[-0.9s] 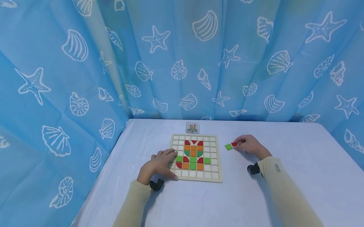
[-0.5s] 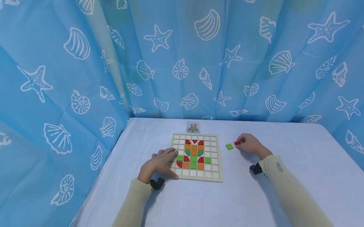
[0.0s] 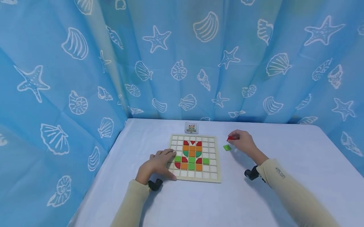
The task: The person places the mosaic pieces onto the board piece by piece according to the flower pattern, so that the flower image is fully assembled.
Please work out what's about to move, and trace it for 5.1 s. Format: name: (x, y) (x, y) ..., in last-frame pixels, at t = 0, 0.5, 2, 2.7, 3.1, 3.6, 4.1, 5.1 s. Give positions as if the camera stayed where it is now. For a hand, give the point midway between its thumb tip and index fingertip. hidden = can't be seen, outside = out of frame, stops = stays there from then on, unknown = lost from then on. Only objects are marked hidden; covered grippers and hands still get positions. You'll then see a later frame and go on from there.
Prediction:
red quarter-circle mosaic tile: (232, 137) (213, 148) (205, 168) stops
right hand: (229, 139) (212, 146) (207, 164) (207, 165) (207, 165) (207, 165) (208, 163) (231, 143)

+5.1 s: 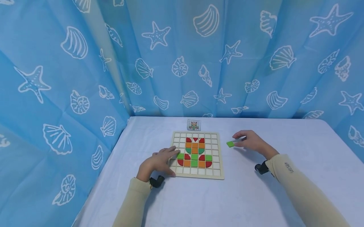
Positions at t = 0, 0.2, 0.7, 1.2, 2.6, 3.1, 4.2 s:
light green square mosaic tile: (231, 144) (230, 144) (230, 144) (230, 144) (224, 142) (202, 151) hidden
right hand: (234, 140) (231, 141) (230, 142) (229, 143) (225, 140) (206, 150) unknown

